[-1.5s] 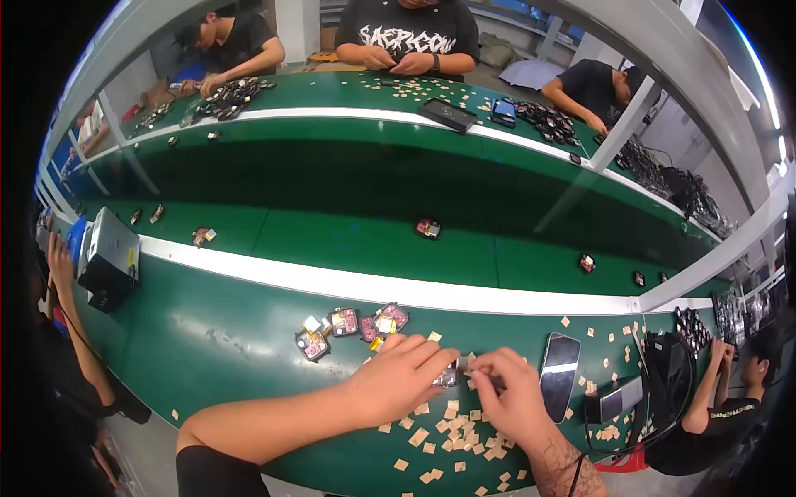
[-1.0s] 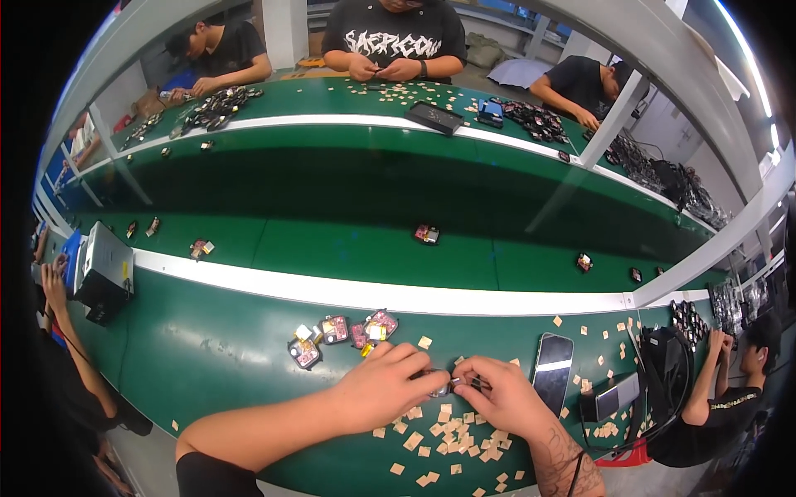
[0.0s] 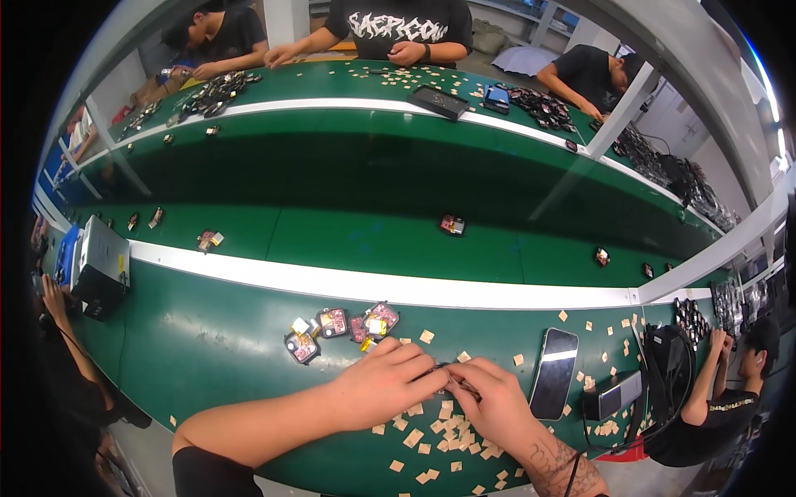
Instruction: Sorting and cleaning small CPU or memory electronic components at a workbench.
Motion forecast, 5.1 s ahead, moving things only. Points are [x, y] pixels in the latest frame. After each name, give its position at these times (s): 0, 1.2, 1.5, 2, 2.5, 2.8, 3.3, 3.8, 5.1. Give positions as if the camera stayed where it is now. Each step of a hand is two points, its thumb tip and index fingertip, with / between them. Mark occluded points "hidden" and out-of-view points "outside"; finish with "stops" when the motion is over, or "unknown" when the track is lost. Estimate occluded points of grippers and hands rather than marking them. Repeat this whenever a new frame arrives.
small black module with red circuit board: [442, 375] [409, 238] [437, 242] stops
small black module with red circuit board: [381, 319] [381, 319] [389, 321] [441, 379] [437, 389] [439, 386] [429, 388] [435, 385] [438, 393]
metal tweezers: [466, 386] hidden hidden hidden [454, 399] [449, 395] [462, 392] [474, 388] [458, 394]
left hand: [423, 400]/[436, 380] [384, 236]/[385, 226] [385, 328]/[391, 283] [435, 399]/[436, 356] [429, 407]/[451, 364] [429, 409]/[450, 373] [426, 410]/[446, 367] [418, 410]/[430, 395] [425, 409]/[438, 383]
right hand: [449, 387]/[447, 370] [469, 367]/[471, 347] [472, 369]/[470, 367] [482, 368]/[469, 347] [470, 407]/[462, 396] [470, 405]/[463, 392] [449, 405]/[436, 385] [460, 395]/[456, 378] [444, 395]/[444, 381]

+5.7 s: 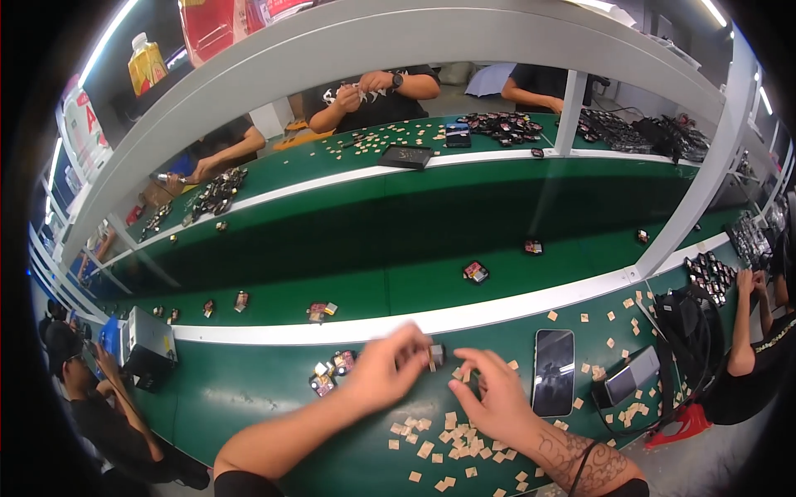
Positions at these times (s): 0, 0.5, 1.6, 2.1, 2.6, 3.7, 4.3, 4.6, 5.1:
small black module with red circuit board: [434, 355] [386, 280] stops
small black module with red circuit board: [318, 311] [326, 310] [436, 401] [428, 403] [428, 408] [421, 394] [421, 397] [418, 390] [388, 310]
metal tweezers: hidden hidden [452, 404] [483, 395] [470, 404] [451, 401] [468, 406] [464, 399] hidden
left hand: [428, 358]/[427, 344] [327, 323]/[337, 294] [437, 424]/[439, 386] [441, 424]/[434, 394] [441, 423]/[434, 396] [425, 420]/[436, 410] [436, 421]/[434, 401] [433, 419]/[432, 400] [396, 307]/[391, 299]
right hand: [451, 386]/[454, 364] [459, 379]/[462, 379] [469, 414]/[460, 402] [460, 403]/[460, 386] [454, 410]/[456, 399] [456, 407]/[443, 392] [451, 409]/[445, 396] [449, 399]/[447, 383] [462, 381]/[463, 361]

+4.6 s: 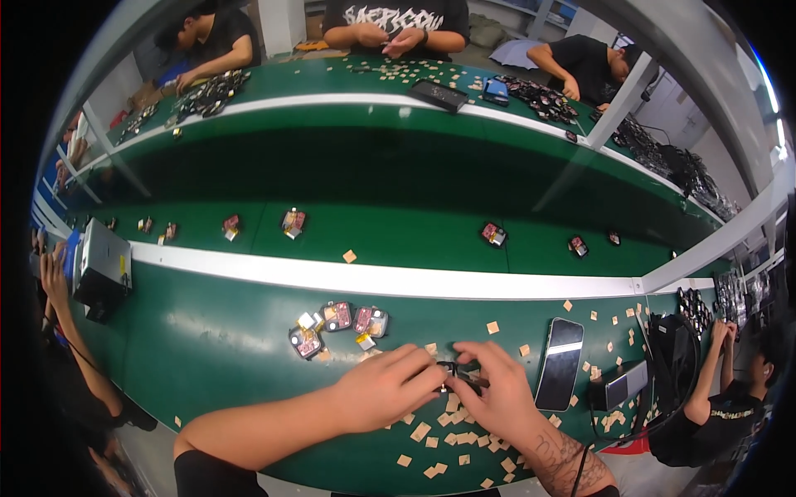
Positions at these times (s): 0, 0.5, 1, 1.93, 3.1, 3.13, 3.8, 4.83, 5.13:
small black module with red circuit board: [448, 374] [442, 270] [516, 240] stops
small black module with red circuit board: [294, 221] [294, 221] [314, 222] [470, 380] [475, 374] stops
metal tweezers: [470, 380] hidden hidden [485, 381] [486, 366] [485, 367] [497, 369] [489, 375] [487, 376]
left hand: [432, 397]/[438, 377] [411, 260]/[407, 248] [309, 240]/[321, 209] [445, 394]/[461, 353] [438, 389]/[453, 372] [437, 390]/[453, 372] [422, 393]/[450, 378] stops
right hand: [453, 377]/[455, 359] [474, 360]/[477, 337] [476, 357]/[471, 355] [483, 382]/[479, 372] [468, 371]/[471, 355] [467, 371]/[470, 355] [479, 374]/[470, 359] [476, 379]/[469, 365] [470, 379]/[465, 366]

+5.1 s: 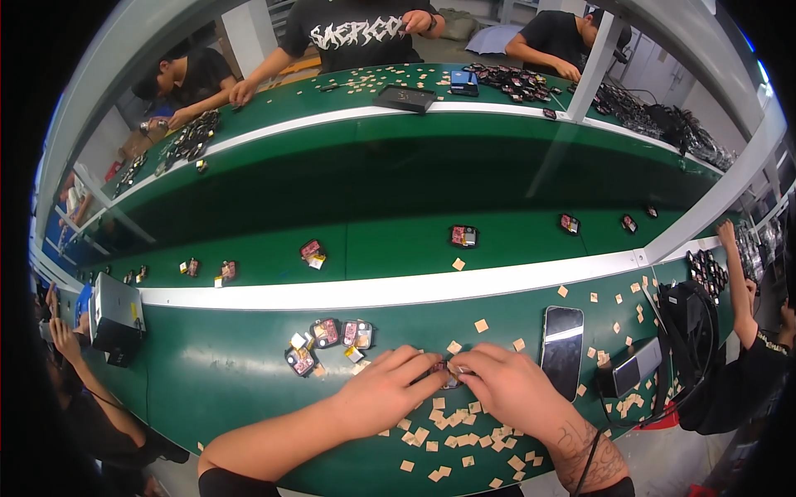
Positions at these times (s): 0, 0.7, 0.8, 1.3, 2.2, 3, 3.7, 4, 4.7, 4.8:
small black module with red circuit board: [445, 374] [425, 379] [425, 379] [465, 399] [432, 252] [480, 240] stops
small black module with red circuit board: [312, 252] [312, 252] [312, 252] [312, 252] hidden [462, 378] [408, 362] [417, 358] [438, 356] [436, 358]
metal tweezers: [480, 375] [474, 379] [472, 380] [471, 365] [500, 342] [476, 361] [457, 375] [457, 376] [467, 378] [465, 383]
left hand: [420, 396]/[446, 375] [432, 396]/[443, 375] [431, 396]/[443, 373] [429, 390]/[429, 369] [403, 246]/[403, 229] [431, 376]/[442, 342] [437, 389]/[438, 368] [428, 389]/[438, 365] [423, 389]/[437, 374] [424, 390]/[435, 374]
right hand: [463, 379]/[456, 367] [454, 381]/[454, 372] [454, 380]/[455, 372] [452, 373]/[454, 361] [486, 335]/[479, 331] [472, 371]/[453, 354] [468, 383]/[464, 372] [466, 382]/[461, 371] [460, 382]/[467, 371] [458, 384]/[466, 368]

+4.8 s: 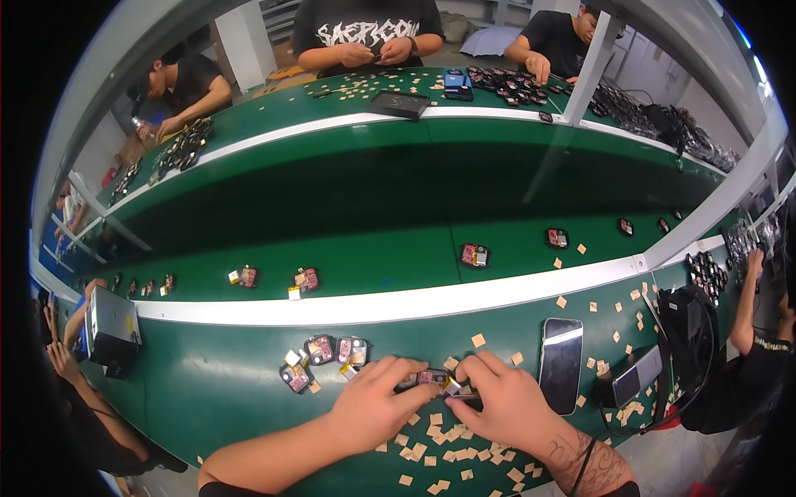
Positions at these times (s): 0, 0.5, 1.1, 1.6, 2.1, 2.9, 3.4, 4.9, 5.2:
small black module with red circuit board: [433, 380] [450, 394] [441, 401] [446, 394] [446, 393] [440, 385] [437, 392] stops
metal tweezers: [464, 396] [465, 396] [471, 388] [475, 382] hidden hidden [481, 394] stops
left hand: [423, 403]/[433, 388] [437, 414]/[446, 389] [442, 416]/[442, 387] [444, 417]/[444, 393] [439, 410]/[439, 385] [437, 406]/[441, 385] [435, 404]/[438, 378] [432, 411]/[443, 397] [431, 413]/[439, 398]
right hand: [457, 397]/[465, 381] [454, 399]/[452, 381] [457, 401]/[457, 389] [457, 388]/[458, 379] [472, 389]/[467, 372] [490, 412]/[472, 392] [467, 397]/[457, 380] [460, 390]/[451, 378] [467, 396]/[455, 381]

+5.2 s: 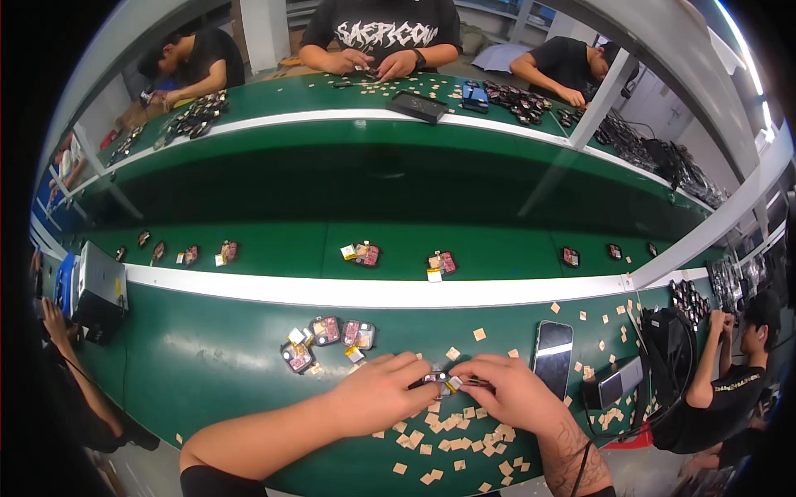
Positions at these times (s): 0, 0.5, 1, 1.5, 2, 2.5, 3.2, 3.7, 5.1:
small black module with red circuit board: [435, 383] [436, 387] [435, 386] [472, 365] [491, 286] [503, 219] stops
small black module with red circuit board: [442, 262] [442, 262] [442, 262] [442, 262] [442, 262] [444, 313] [445, 382] [425, 386] [417, 388]
left hand: [425, 404]/[435, 390] [430, 402]/[435, 382] [431, 400]/[433, 376] [438, 352]/[438, 341] [475, 238]/[481, 221] [457, 344]/[469, 327] [425, 396]/[448, 353] [421, 402]/[440, 359] [420, 399]/[427, 377]
right hand: [463, 389]/[453, 373] [451, 391]/[450, 376] [446, 383]/[445, 373] [460, 365]/[471, 345] [472, 345]/[469, 339] [487, 346]/[478, 332] [454, 391]/[454, 383] [453, 391]/[444, 370] [447, 388]/[441, 368]

